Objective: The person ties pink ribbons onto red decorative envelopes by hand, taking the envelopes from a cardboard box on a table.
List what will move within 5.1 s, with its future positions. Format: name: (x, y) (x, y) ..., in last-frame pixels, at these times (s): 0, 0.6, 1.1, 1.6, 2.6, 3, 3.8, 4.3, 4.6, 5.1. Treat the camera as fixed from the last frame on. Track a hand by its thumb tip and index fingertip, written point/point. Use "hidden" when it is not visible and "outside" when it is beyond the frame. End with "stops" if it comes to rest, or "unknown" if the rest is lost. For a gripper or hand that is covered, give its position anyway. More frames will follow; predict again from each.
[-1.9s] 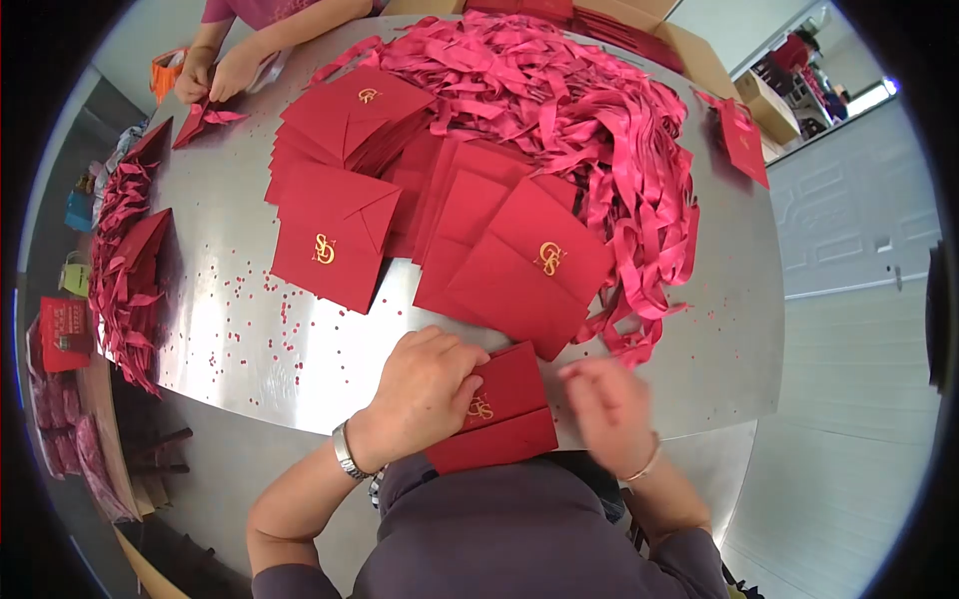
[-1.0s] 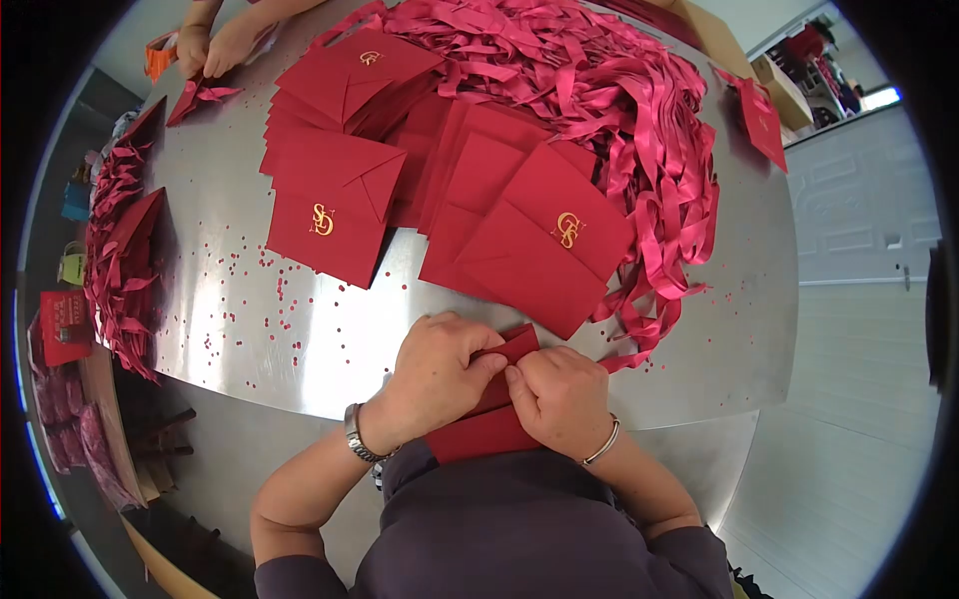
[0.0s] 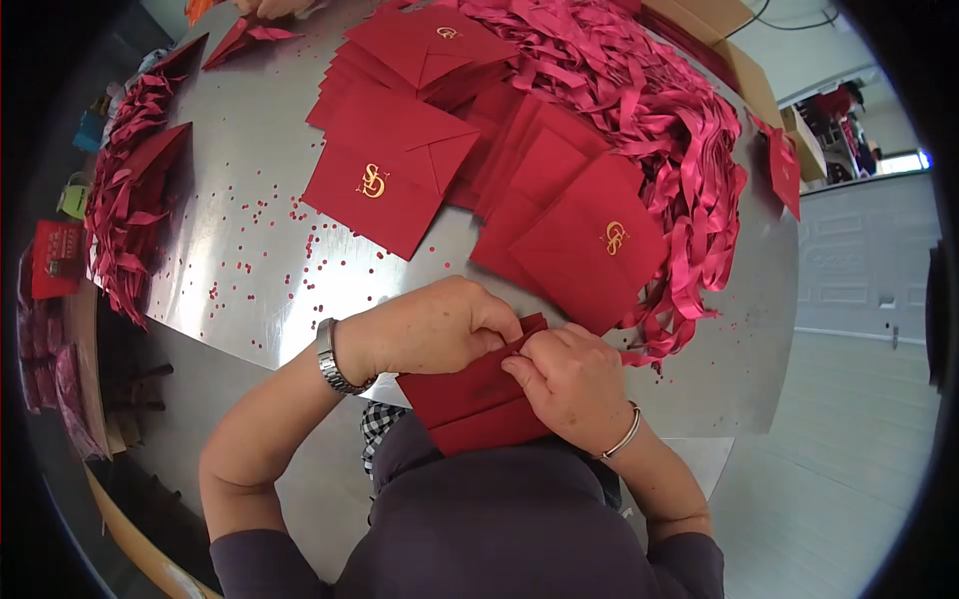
red paper gift bag with gold logo: (477, 389) (472, 385) (494, 391) (495, 396) (448, 386) (445, 385) (451, 387) (443, 394) stops
pink satin ribbon: (629, 359) (503, 344) (541, 361) (559, 386) (498, 349) (487, 340) (495, 360) (481, 345) (444, 326) (461, 338)
left hand: (502, 345)/(514, 342) (377, 288)/(383, 275) (423, 376)/(427, 358) (419, 373)/(443, 350) (407, 385)/(410, 369) (403, 387)/(409, 370) (408, 380)/(413, 369) (406, 383)/(413, 371) stops
right hand: (510, 365)/(536, 363) (503, 362)/(525, 355) (586, 398)/(584, 367) (673, 529)/(659, 516) (434, 392)/(449, 393) (429, 385)/(447, 394) (431, 406)/(450, 406) (424, 385)/(451, 398) (420, 384)/(450, 390) (424, 395)/(452, 400)

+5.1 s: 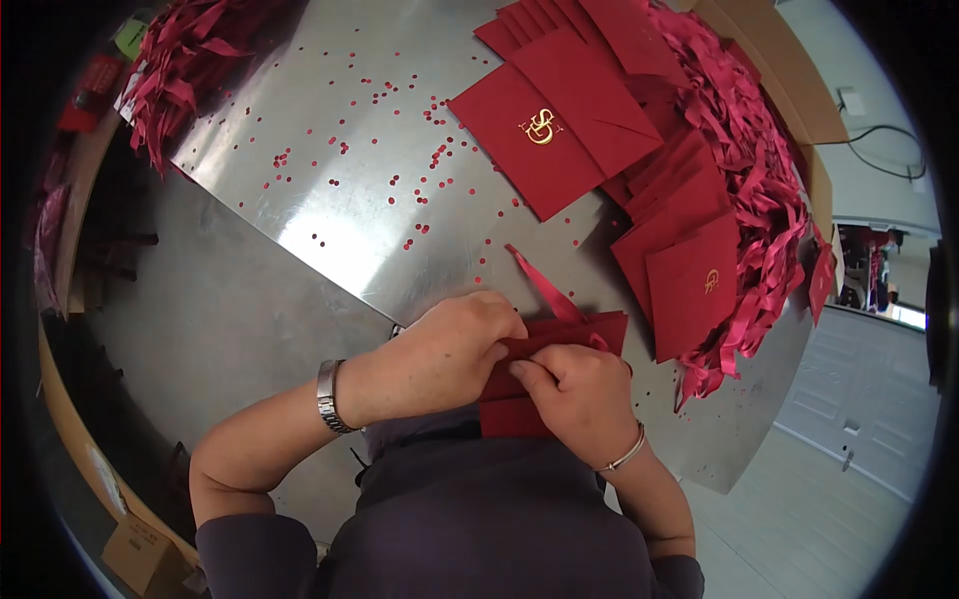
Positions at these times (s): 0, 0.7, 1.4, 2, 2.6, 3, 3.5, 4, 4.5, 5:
red paper gift bag with gold logo: (539, 374) (545, 380) (548, 362) (530, 381) (525, 371) (543, 362) (545, 366) (537, 371) (534, 366) (521, 355)
pink satin ribbon: (577, 320) (601, 353) (547, 308) (553, 294) (540, 300) (548, 302) (547, 315) (544, 328) (542, 372) (482, 264)
left hand: (496, 349)/(513, 336) (506, 360)/(513, 346) (497, 379)/(505, 362) (504, 355)/(511, 336) (497, 359)/(496, 349) (492, 333)/(502, 333) (488, 354)/(487, 347) (465, 365)/(470, 361) (457, 336)/(468, 335) (423, 195)/(439, 177)
right hand: (518, 366)/(540, 380) (538, 381)/(546, 381) (526, 370)/(537, 382) (516, 348)/(525, 370) (506, 347)/(516, 356) (496, 359)/(513, 357) (486, 372)/(524, 380) (487, 379)/(509, 389) (549, 458)/(565, 443) (543, 416)/(581, 356)

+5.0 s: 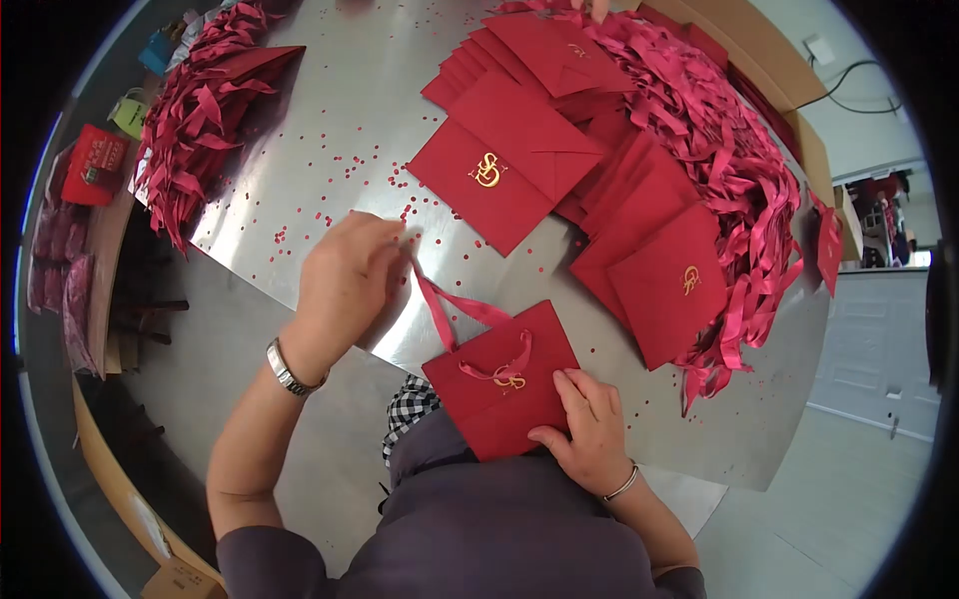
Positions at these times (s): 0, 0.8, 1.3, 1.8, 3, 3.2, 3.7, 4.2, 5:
red paper gift bag with gold logo: (505, 380) (505, 379) (506, 380) (541, 393) (550, 359) (544, 356) (530, 391) (517, 386) (510, 389)
pink satin ribbon: (450, 304) (453, 280) (457, 284) (479, 288) (511, 249) (492, 233) (507, 276) (498, 274) (495, 280)
pink satin ribbon: hidden hidden hidden hidden (746, 422) (726, 438) (661, 412) (644, 404) (646, 408)
left hand: (391, 253)/(400, 236) (397, 256)/(404, 238) (420, 307)/(430, 303) (521, 355)/(528, 325) (478, 339)/(498, 316) (512, 320)/(515, 278) (530, 358)/(524, 330) (516, 351)/(521, 333) (503, 353)/(515, 342)
right hand: (534, 434)/(560, 375) (537, 432)/(553, 379) (537, 431)/(554, 380) (577, 418)/(599, 378) (685, 450)/(689, 430) (630, 455)/(636, 451) (558, 369)/(562, 355) (546, 358)/(549, 349) (520, 351)/(537, 333)

